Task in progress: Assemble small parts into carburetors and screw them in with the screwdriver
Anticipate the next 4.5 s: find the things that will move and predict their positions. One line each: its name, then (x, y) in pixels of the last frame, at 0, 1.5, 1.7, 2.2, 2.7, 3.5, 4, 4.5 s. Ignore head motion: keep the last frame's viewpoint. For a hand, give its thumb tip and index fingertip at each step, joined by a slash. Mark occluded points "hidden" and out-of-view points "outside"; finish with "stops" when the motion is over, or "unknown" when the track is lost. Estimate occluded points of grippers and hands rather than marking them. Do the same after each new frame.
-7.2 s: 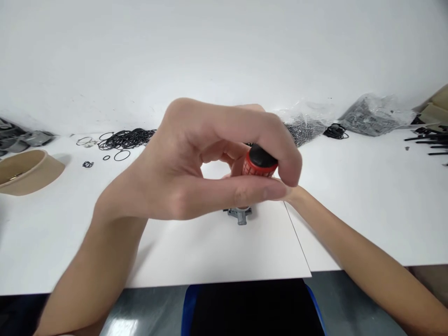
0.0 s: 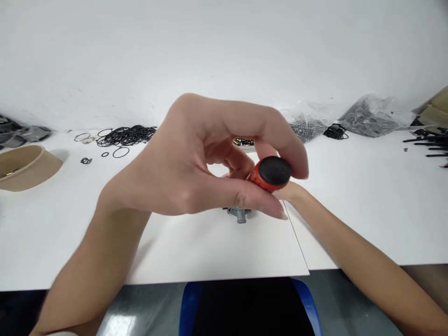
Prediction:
red-handled screwdriver: (265, 177) (266, 164) (263, 164) (266, 161) (267, 155) (264, 154) (266, 169) (263, 162)
left hand: (290, 215)/(333, 181) (301, 198)/(293, 161) (292, 202)/(286, 163) (288, 171)/(307, 145) (287, 177)/(291, 142) (292, 189)/(274, 153) (281, 180)/(296, 162) (301, 194)/(287, 162)

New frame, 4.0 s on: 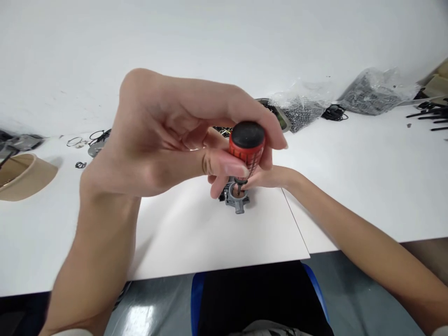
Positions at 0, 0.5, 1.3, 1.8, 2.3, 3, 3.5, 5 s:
red-handled screwdriver: (245, 154) (242, 147) hidden (244, 149) (241, 146) (239, 142) (237, 143) (231, 150)
left hand: (260, 164)/(279, 143) (285, 178)/(268, 144) unknown

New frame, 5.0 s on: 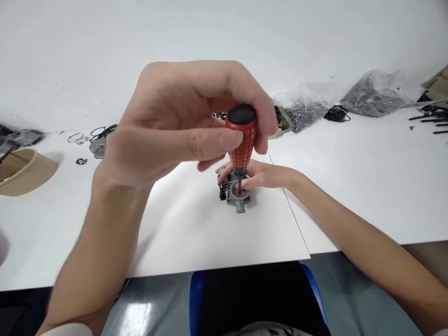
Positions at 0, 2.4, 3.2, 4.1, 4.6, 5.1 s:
red-handled screwdriver: (241, 147) (252, 158) (249, 150) (259, 153) (264, 187) (168, 65)

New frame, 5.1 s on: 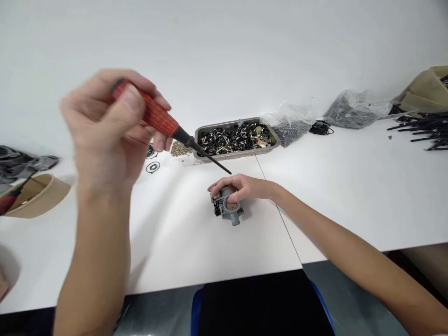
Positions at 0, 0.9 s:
red-handled screwdriver: (168, 125) (211, 173)
left hand: (152, 98)/(162, 97) (210, 171)/(209, 168)
right hand: (229, 203)/(214, 197) (234, 207)/(227, 198)

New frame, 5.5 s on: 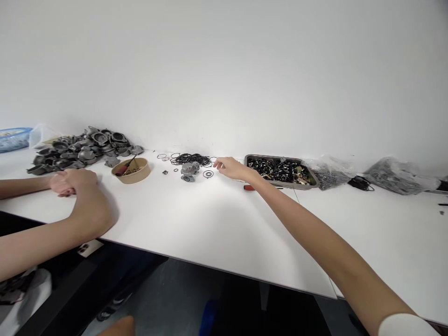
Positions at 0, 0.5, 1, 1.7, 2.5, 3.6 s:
gray metal carburetor: (190, 171) (190, 171) (194, 171) (194, 172) (293, 210) (276, 212)
right hand: (222, 170)/(214, 169) (218, 173)/(210, 170) (303, 192)/(297, 188) (305, 189)/(298, 190) (306, 186)/(299, 192) (298, 182)/(293, 184)

